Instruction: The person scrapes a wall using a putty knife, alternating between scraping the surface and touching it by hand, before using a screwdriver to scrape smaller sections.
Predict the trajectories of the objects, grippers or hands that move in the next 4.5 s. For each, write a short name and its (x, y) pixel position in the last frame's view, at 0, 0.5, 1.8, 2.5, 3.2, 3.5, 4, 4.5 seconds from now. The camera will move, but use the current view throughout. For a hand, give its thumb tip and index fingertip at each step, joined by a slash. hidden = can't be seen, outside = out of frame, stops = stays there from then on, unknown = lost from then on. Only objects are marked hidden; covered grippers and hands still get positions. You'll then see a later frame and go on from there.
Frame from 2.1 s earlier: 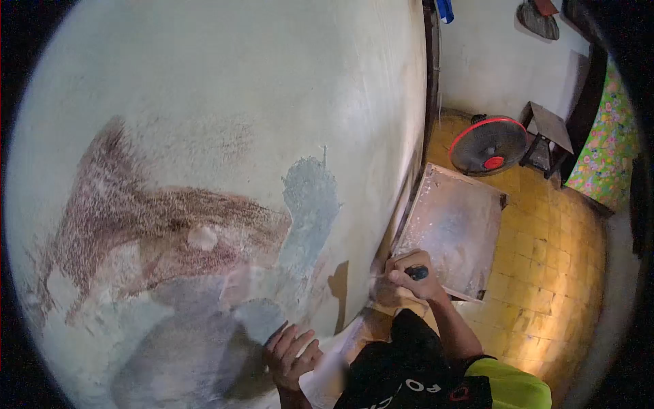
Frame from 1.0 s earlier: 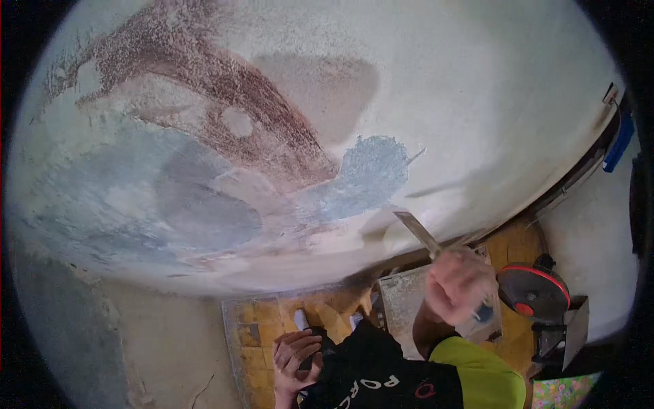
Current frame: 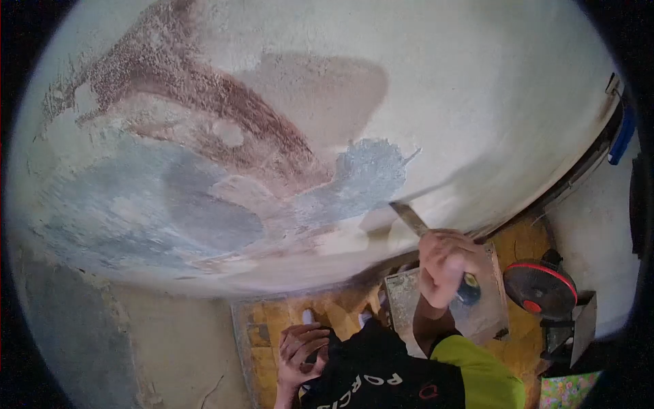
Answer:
putty knife with dark handle: (429, 240) (424, 241) (416, 247) (409, 251) (425, 267) (428, 263) (430, 267) (441, 261)
right hand: (434, 266)/(436, 275) (433, 252)/(423, 266) (399, 265)/(408, 277) (380, 280)/(399, 290) (400, 276)/(409, 283) (397, 277)/(416, 283) (406, 282)/(420, 291) (405, 275)/(406, 277)

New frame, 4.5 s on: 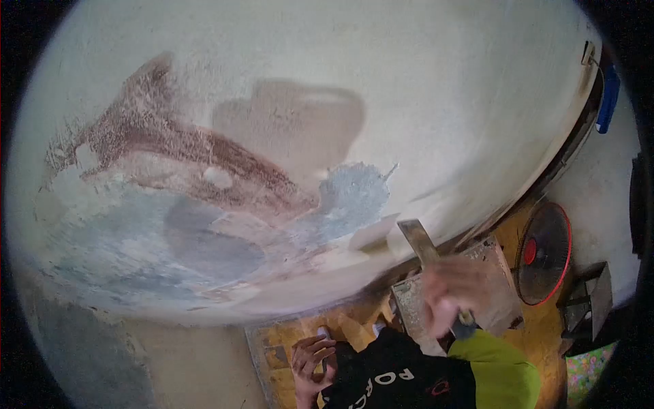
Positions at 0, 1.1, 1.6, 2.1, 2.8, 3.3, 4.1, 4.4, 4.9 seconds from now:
putty knife with dark handle: (431, 266) (437, 266) (437, 253) (417, 241) (364, 307) (385, 299) (403, 268) (405, 269) (404, 259)
left hand: (331, 358)/(331, 350) (340, 279)/(332, 254) (338, 253)/(332, 216) (340, 256)/(331, 217) (287, 295)/(284, 298) (251, 286)/(237, 273) (258, 276)/(230, 255) (253, 273)/(222, 251) (266, 286)/(243, 265)
right hand: (398, 283)/(400, 285) (417, 272)/(422, 282) (428, 278)/(438, 272) (438, 259)/(439, 262) (351, 318)/(358, 303) (385, 324)/(381, 324) (415, 280)/(396, 287) (405, 265)/(395, 271) (403, 261)/(391, 266)

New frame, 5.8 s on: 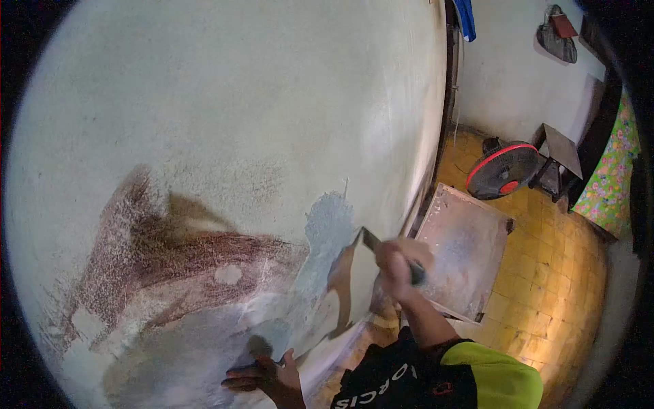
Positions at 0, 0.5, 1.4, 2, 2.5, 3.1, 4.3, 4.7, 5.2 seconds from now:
putty knife with dark handle: (387, 253) (390, 262) (392, 249) (411, 249) (443, 338) (504, 336) (449, 240) (410, 229) (423, 227)
left hand: (291, 354)/(246, 350) (295, 352)/(252, 350) (290, 351)/(252, 352) (292, 353)/(244, 344) (316, 365)/(260, 364) (425, 382)/(398, 382) (306, 275)/(277, 264) stops
right hand: (386, 246)/(385, 258) (400, 271)/(395, 282) (383, 242)/(382, 254) (394, 240)/(397, 248) (436, 343)/(442, 333) (507, 334)/(506, 326) (462, 241)/(451, 233) (418, 230)/(406, 223) (431, 232)/(417, 222)

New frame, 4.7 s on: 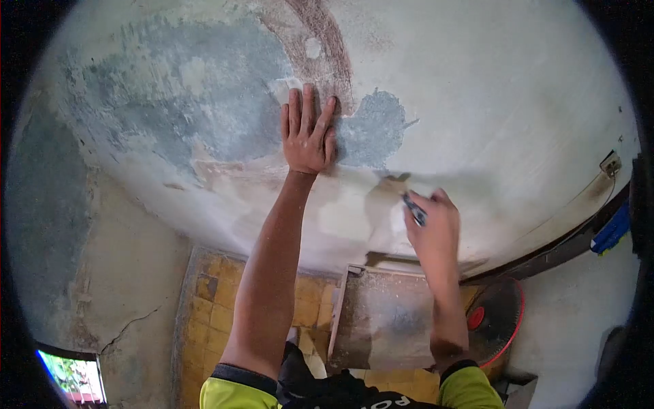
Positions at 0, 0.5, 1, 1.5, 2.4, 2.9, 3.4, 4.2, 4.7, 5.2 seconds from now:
putty knife with dark handle: (408, 200) (415, 207) (428, 212) (412, 201) (415, 211) (412, 206) (415, 230) (426, 199) (412, 197) (371, 306)
right hand: (410, 209)/(411, 194) (414, 219)/(416, 199) (424, 224)/(430, 208) (415, 214)/(421, 198) (416, 225)/(424, 214) (413, 218)/(421, 208) (418, 229)/(434, 223) (443, 215)/(437, 216) (402, 206)/(408, 211) (362, 314)/(366, 303)

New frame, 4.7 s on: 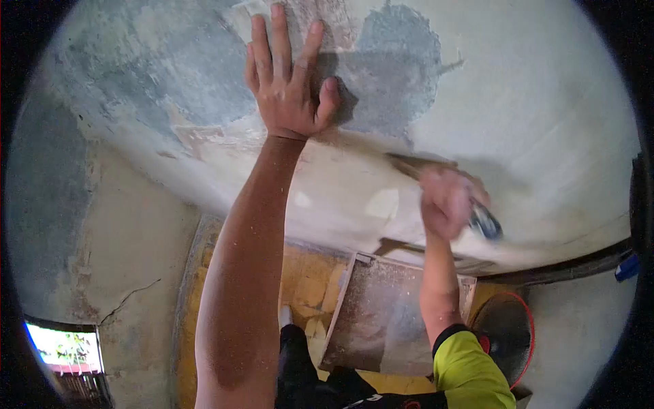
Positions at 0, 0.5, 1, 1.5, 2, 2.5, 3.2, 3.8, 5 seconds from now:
putty knife with dark handle: (445, 186) (370, 319) (318, 341) (407, 312) (379, 222) (378, 201) (371, 211) (398, 230) (368, 194)
left hand: (335, 77)/(318, 23) (330, 73)/(325, 21) (262, 201)/(274, 166) (208, 251)/(219, 248) (230, 174)/(218, 128) (225, 163)/(221, 150) (208, 165)/(207, 160) (235, 170)/(243, 165) (209, 169)/(217, 168)
right hand: (428, 199)/(436, 206) (357, 328)/(365, 313) (321, 344)/(336, 347) (407, 326)/(394, 317) (359, 242)/(388, 224) (365, 211)/(389, 205) (354, 209)/(377, 207) (382, 237)/(401, 231) (346, 204)/(376, 202)

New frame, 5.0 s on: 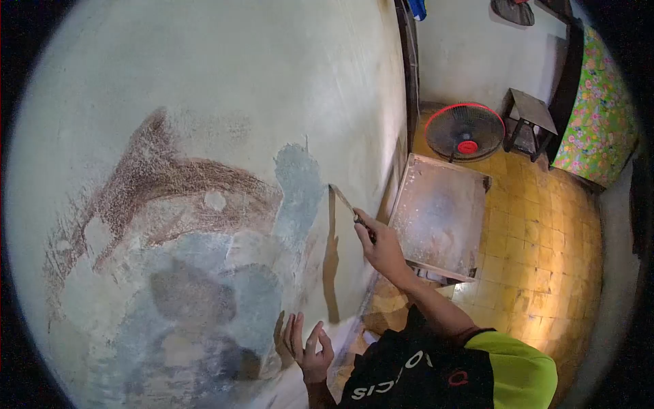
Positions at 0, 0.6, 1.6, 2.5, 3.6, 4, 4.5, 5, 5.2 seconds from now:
putty knife with dark handle: (357, 217) (393, 243) (360, 224) (364, 241) (363, 172) (363, 179) (367, 168) stops
left hand: (319, 331)/(320, 324) (308, 324)/(302, 315) unknown
right hand: (362, 230)/(361, 213) (386, 249)/(390, 233) (399, 269)/(380, 248) (391, 281)/(381, 260) (388, 141)/(386, 160) (378, 151)/(384, 169) (394, 134)/(392, 156) (391, 138)/(388, 155) (388, 141)/(390, 157)

